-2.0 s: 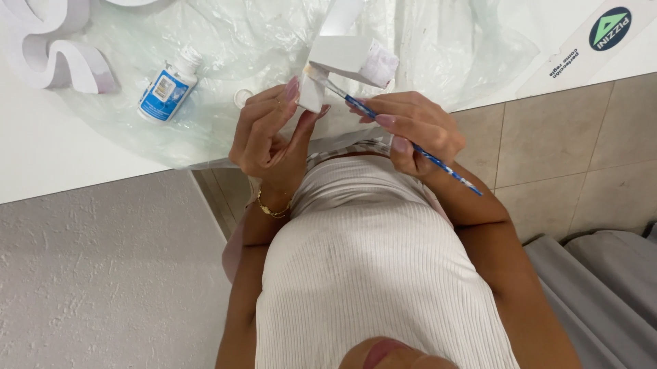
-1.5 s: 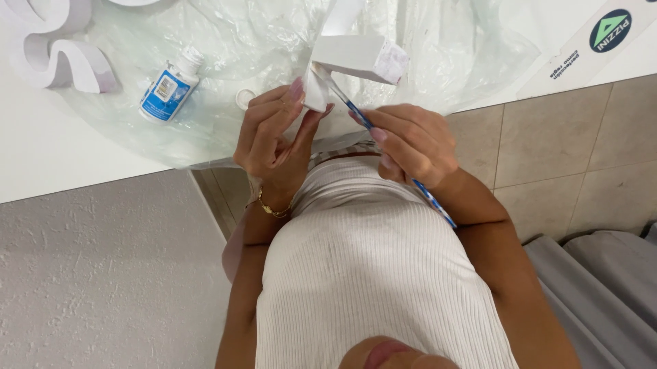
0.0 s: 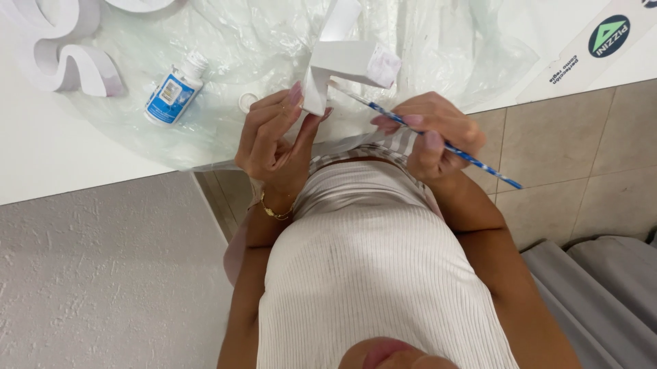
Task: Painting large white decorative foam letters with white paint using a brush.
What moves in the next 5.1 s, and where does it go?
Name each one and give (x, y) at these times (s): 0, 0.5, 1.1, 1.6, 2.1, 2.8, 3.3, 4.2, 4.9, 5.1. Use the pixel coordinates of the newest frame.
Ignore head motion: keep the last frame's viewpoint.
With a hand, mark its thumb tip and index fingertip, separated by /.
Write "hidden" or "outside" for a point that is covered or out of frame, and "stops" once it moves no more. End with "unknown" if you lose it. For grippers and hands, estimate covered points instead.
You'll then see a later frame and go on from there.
paint-stained blue paintbrush: (425, 134) (418, 130) (418, 165) (414, 144) (410, 145) (457, 168) (376, 168) (324, 185) (326, 181) (329, 181)
white foam letter T: (343, 57) (343, 59) (344, 59) (345, 51) (341, 46) (320, 37) stops
small white bottle cap: (248, 103) (248, 103) (248, 103) (248, 103) (248, 103) (248, 103) (256, 110) (266, 122) stops
left hand: (324, 106)/(299, 102) (324, 107)/(300, 105) (323, 106)/(302, 99) (328, 104)/(307, 96) (321, 98)/(312, 93) (244, 119)/(208, 109) (268, 109)/(226, 94) (267, 121)/(245, 121) (267, 125)/(238, 124) (273, 127)/(228, 122)
right hand: (425, 135)/(398, 120) (414, 128)/(386, 119) (417, 172)/(393, 153) (408, 155)/(390, 131) (408, 158)/(393, 132) (474, 183)/(464, 167) (372, 166)/(357, 159) (307, 168)/(309, 169) (315, 156)/(308, 168) (314, 162)/(305, 168)

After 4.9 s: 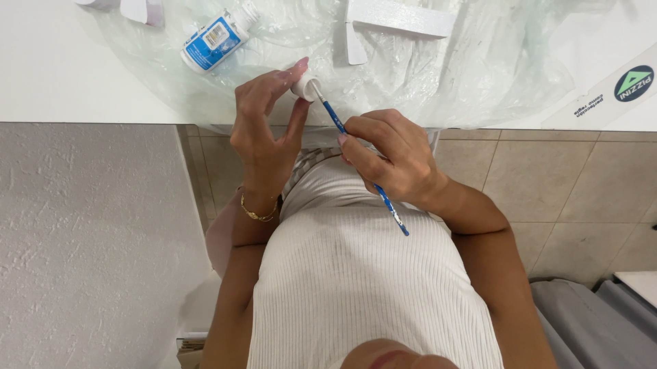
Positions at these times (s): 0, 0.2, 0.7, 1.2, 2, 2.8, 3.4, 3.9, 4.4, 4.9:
paint-stained blue paintbrush: (359, 159) (364, 159) (421, 115) (440, 90) (400, 163) (481, 137) (474, 125) (423, 126) (429, 126) (418, 133)
white foam letter T: (385, 14) (385, 14) (385, 14) (385, 14) (385, 14) (385, 14) (386, 14) (399, 10) (401, 17) (401, 17)
small white bottle cap: (306, 87) (305, 89) (287, 65) stops
white paint bottle with blue label: (218, 40) (218, 40) (218, 40) (215, 40) (268, 87) (213, 41) stops
left hand: (306, 92)/(285, 80) (313, 95)/(275, 76) (273, 76)/(264, 51) (229, 46)/(193, 15) (278, 87)/(236, 87) (261, 72)/(238, 57) (352, 50)/(360, 60) (355, 69)/(348, 64) (364, 71)/(358, 72) (363, 80)/(362, 78)
right hand: (352, 132)/(346, 141) (351, 137)/(344, 140) (423, 113)/(414, 104) (461, 87)/(453, 86) (399, 162)/(392, 155) (487, 141)/(481, 132) (477, 122)/(471, 115) (423, 130)/(426, 124) (432, 127)/(432, 125) (421, 152)/(421, 135)

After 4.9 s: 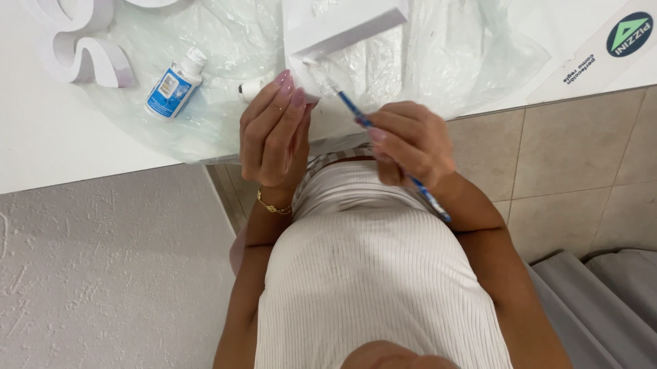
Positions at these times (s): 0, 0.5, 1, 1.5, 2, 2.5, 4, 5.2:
paint-stained blue paintbrush: (377, 137) (388, 148) (394, 146) (405, 138) (381, 137) (411, 138) (453, 140) (426, 122)
right hand: (387, 154)/(378, 139) (393, 154)/(388, 151) (396, 152)/(385, 139) (398, 149)/(383, 140) (388, 151)/(377, 138) (412, 166)/(405, 147) (436, 143)/(430, 128) (416, 134)/(416, 119)

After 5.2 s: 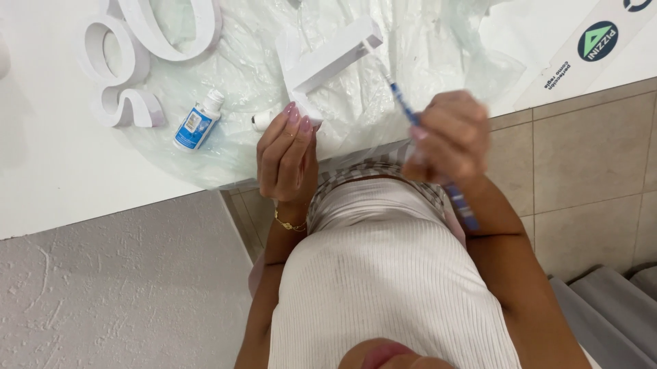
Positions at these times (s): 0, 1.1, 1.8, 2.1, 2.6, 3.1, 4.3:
paint-stained blue paintbrush: (421, 133) (391, 134) outside outside (505, 95) (481, 99) (460, 132)
right hand: (413, 145)/(411, 132) (386, 141)/(386, 129) outside outside (515, 78)/(521, 96) (480, 95)/(484, 97) (445, 126)/(430, 126)

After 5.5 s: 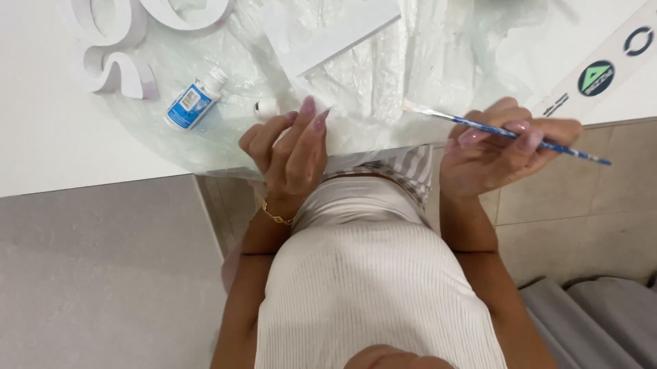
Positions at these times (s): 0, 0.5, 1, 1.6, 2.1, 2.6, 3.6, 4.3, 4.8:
paint-stained blue paintbrush: (506, 133) (426, 136) (432, 126) (452, 111) (455, 115) (449, 118) (450, 124) (452, 132) (455, 125)
white foam letter T: (328, 43) (332, 49) (324, 47) (330, 53) (332, 50) (335, 50) (342, 61) (326, 63) (335, 78)
left hand: (322, 103)/(317, 122) (331, 109)/(300, 109) (331, 109)/(301, 116) (330, 114)/(290, 122) (329, 110)/(279, 124) (331, 110)/(285, 124) (325, 120)/(275, 132) (326, 129)/(297, 164) (314, 134)/(255, 163)
right hand: (533, 131)/(523, 128) (438, 148)/(426, 138) (435, 124)/(418, 120) (451, 111)/(434, 109) (447, 103)/(432, 105) (442, 102)/(428, 107) (441, 112)/(425, 118) (443, 120)/(434, 122) (459, 124)/(439, 121)

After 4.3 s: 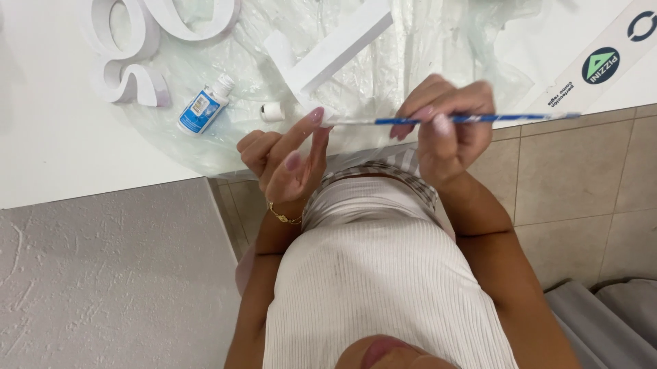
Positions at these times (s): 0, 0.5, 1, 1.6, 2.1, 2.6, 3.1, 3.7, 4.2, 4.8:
paint-stained blue paintbrush: (450, 119) (451, 111) (412, 134) (545, 113) (521, 87) (418, 58) (319, 97) (352, 77) (331, 134) (340, 176)
white foam letter T: (324, 59) (333, 74) (336, 87) (277, 33) (292, 20) (299, 28) stops
white paint bottle with blue label: (204, 109) (204, 109) (204, 109) (204, 109) (204, 109) (204, 109) (204, 109) (204, 109) (190, 127) (216, 138)
left hand: (326, 123)/(296, 154) (314, 128)/(257, 155) (305, 134)/(222, 141) (291, 86)/(283, 94) (265, 53)/(272, 40) (312, 171)/(308, 158) (304, 171)/(300, 159) (238, 108)/(185, 80) (208, 130)/(166, 126) (232, 134)/(202, 130)
right hand: (440, 107)/(431, 110) (455, 109)/(435, 108) (414, 133)/(396, 128) (565, 111)/(558, 113) (538, 83)/(526, 83) (413, 52)/(403, 50) (306, 100)/(302, 84) (347, 69)/(343, 68) (330, 136)/(311, 131) (322, 180)/(310, 174)

